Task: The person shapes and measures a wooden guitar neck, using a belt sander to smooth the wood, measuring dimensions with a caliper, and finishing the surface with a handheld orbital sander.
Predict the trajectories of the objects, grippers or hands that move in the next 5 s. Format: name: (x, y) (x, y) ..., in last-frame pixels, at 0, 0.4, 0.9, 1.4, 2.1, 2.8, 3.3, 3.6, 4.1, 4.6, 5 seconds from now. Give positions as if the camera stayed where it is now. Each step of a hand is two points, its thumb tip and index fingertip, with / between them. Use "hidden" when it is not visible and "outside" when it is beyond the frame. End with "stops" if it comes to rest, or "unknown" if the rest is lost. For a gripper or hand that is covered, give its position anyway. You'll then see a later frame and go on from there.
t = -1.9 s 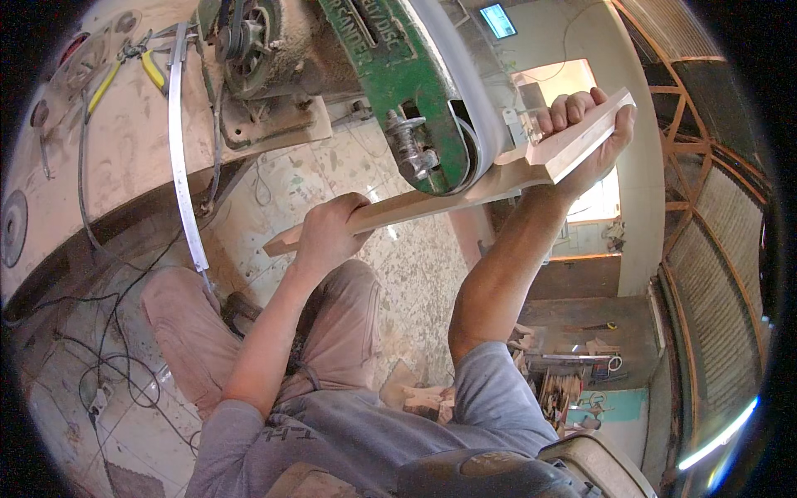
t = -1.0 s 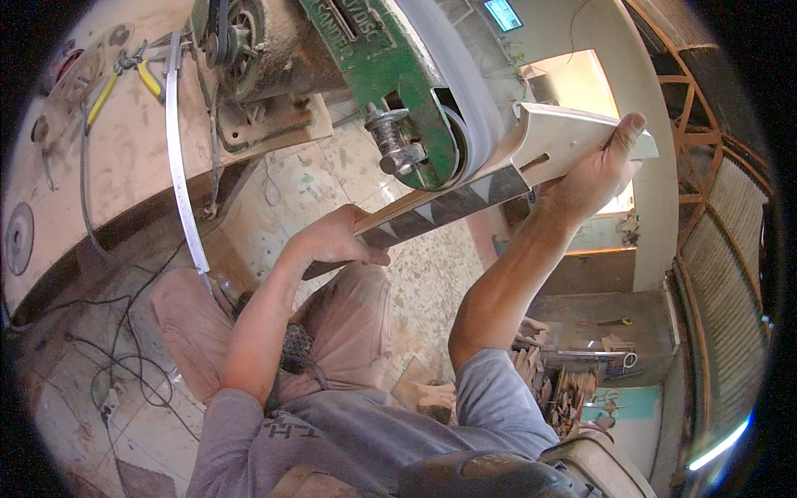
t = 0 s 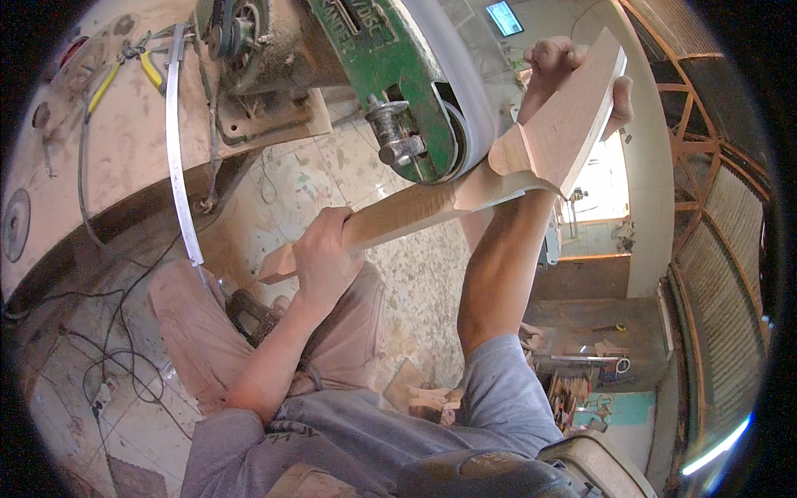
wooden guitar neck: (430, 204) (426, 207) (431, 202) (437, 194) (437, 196) (433, 198) (431, 204) (423, 199) (419, 203) (434, 199) (527, 195)
left hand: (355, 240)/(351, 219) (350, 240)/(349, 221) (361, 233)/(361, 220) (381, 245)/(375, 228) (382, 247)/(371, 233) (373, 237)/(366, 226) (398, 260)/(388, 248) (378, 249)/(370, 232) (375, 243)/(365, 229) (409, 271)/(399, 255) (468, 260)/(470, 214)
right hand: (631, 92)/(574, 59) (636, 100)/(588, 62) (618, 79)/(572, 76) (618, 87)/(582, 73) (599, 63)/(560, 64) (603, 61)/(563, 58) (596, 69)/(572, 81) (593, 50)/(546, 47) (600, 51)/(551, 51) (587, 78)/(569, 105) (537, 224)/(516, 199)

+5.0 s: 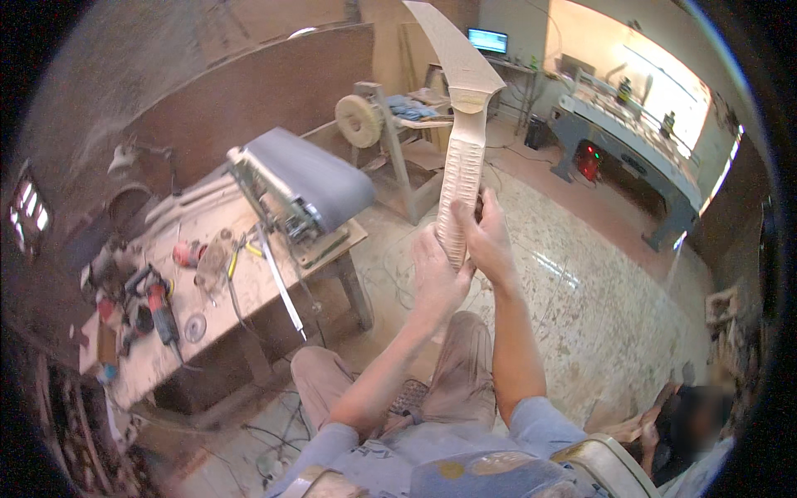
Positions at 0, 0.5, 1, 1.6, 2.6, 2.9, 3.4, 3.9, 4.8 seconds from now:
wooden guitar neck: (462, 181) (539, 208) (556, 230) (391, 150) (351, 178) (368, 166) (374, 160) (357, 171) (385, 274)
left hand: (475, 259)/(443, 226) (469, 218)/(492, 177) (448, 294)/(417, 266) (423, 281)/(395, 263) (388, 272)/(394, 293) (389, 271)/(402, 285) (374, 269)/(406, 276) (405, 269)/(411, 268) (294, 341)/(266, 303)
right hand: (463, 194)/(459, 191) (543, 211)/(535, 216) (539, 258)/(551, 212) (386, 75)/(369, 71) (299, 105)/(321, 106) (321, 104)/(362, 94) (336, 95)/(386, 70) (306, 118)/(320, 110) (486, 222)/(469, 219)

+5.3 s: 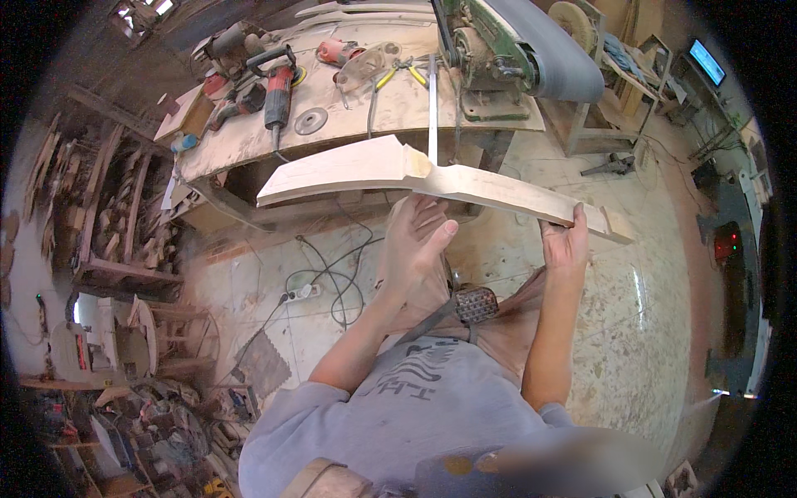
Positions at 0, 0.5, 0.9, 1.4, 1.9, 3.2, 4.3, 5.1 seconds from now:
wooden guitar neck: (479, 188) (477, 197) (471, 191) (403, 196) (353, 188) (365, 216) (409, 232) (393, 230)
long steel caliper: (433, 118) (433, 118) (433, 118) (433, 118) (432, 114) (447, 180) (441, 211) (419, 246)
left hand: (450, 220)/(434, 195) (442, 200)/(428, 183) (432, 190)/(431, 175) (387, 192)/(412, 182) (340, 186)/(367, 182) (336, 209)/(373, 231) (383, 231)/(406, 253) (389, 259)/(393, 251)
right hand: (581, 204)/(565, 195) (573, 209)/(562, 203) (560, 215)/(550, 208) (472, 266)/(457, 288) (436, 135)/(432, 141) (445, 183)/(452, 180) (444, 213)/(443, 215) (420, 258)/(441, 243)

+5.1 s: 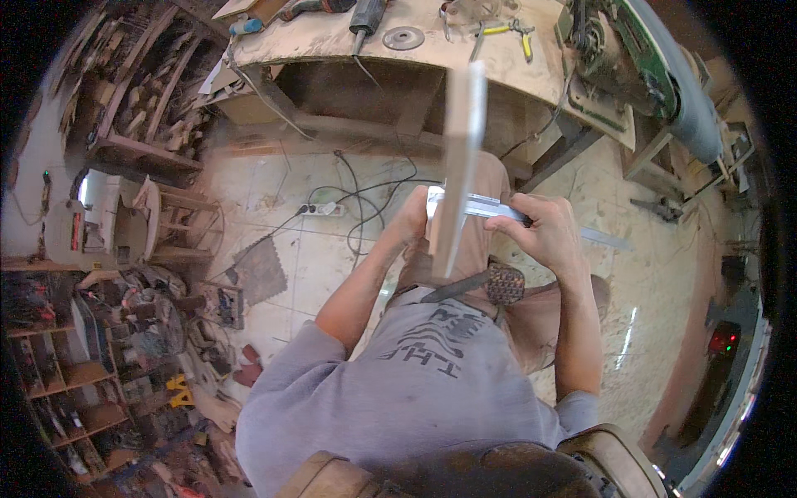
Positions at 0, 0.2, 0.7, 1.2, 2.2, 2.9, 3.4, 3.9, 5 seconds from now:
wooden guitar neck: (457, 181) (405, 227) (408, 229) (419, 191) (408, 147) (368, 71) (614, 231) (687, 300) (672, 187)
long steel caliper: (498, 212) (501, 224) (505, 222) (523, 180) (531, 79) (508, 58) stops
left hand: (444, 208)/(449, 202) (427, 213)/(436, 207) (423, 214)/(433, 204) (430, 200)/(432, 212) (375, 118)/(410, 153) outside (488, 109)/(517, 118) (603, 257)/(602, 271) (635, 234)/(626, 220)
right hand: (491, 223)/(513, 216) (477, 237)/(503, 227) (478, 239)/(504, 227) (508, 186)/(519, 190) (525, 57)/(520, 63) (452, 222)/(467, 170) (697, 380)/(701, 311) unknown

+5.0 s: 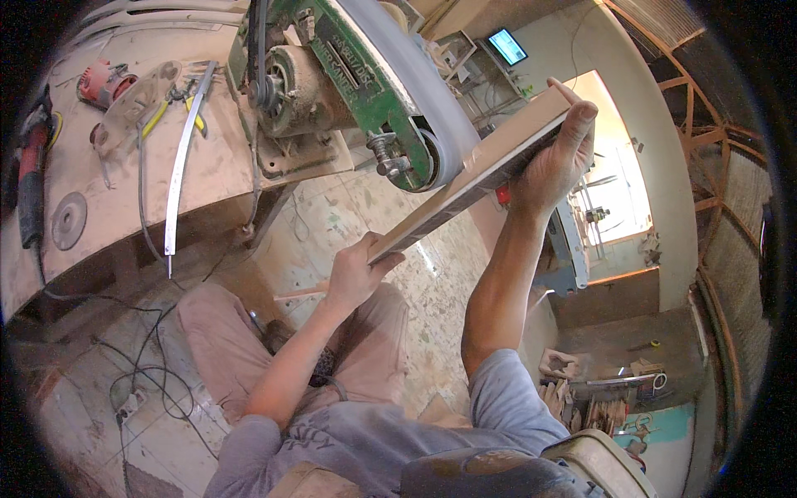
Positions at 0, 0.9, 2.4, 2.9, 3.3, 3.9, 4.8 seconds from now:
wooden guitar neck: (430, 214) (473, 293) (440, 263) (431, 239) (437, 235) (428, 232) (426, 222)
left hand: (401, 258)/(382, 246) (490, 263)/(490, 251) (395, 274)/(388, 251) (394, 264)/(387, 244) (398, 265)/(392, 249) (398, 250)/(388, 235) (402, 253)/(399, 232)
right hand: (592, 113)/(552, 88) (601, 233)/(564, 202) (630, 209)/(588, 188) (633, 205)/(568, 157) (634, 209)/(566, 151) (618, 138)/(562, 110) (612, 123)/(556, 102)

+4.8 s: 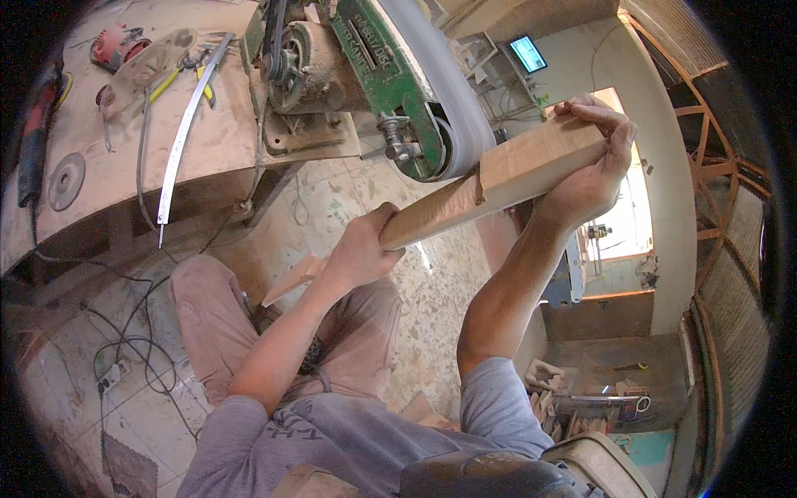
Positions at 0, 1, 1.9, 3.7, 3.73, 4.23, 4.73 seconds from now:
left hand: (400, 244)/(400, 223) (407, 252)/(407, 229) (408, 256)/(417, 235) (417, 259)/(422, 231) (418, 259)/(422, 230) (413, 262)/(404, 235) (408, 255)/(402, 229)
right hand: (631, 134)/(577, 107) (624, 116)/(570, 93) (605, 95)/(561, 93) (594, 84)/(555, 76) (597, 90)/(557, 76) (620, 147)/(575, 113) (620, 148)/(578, 108)

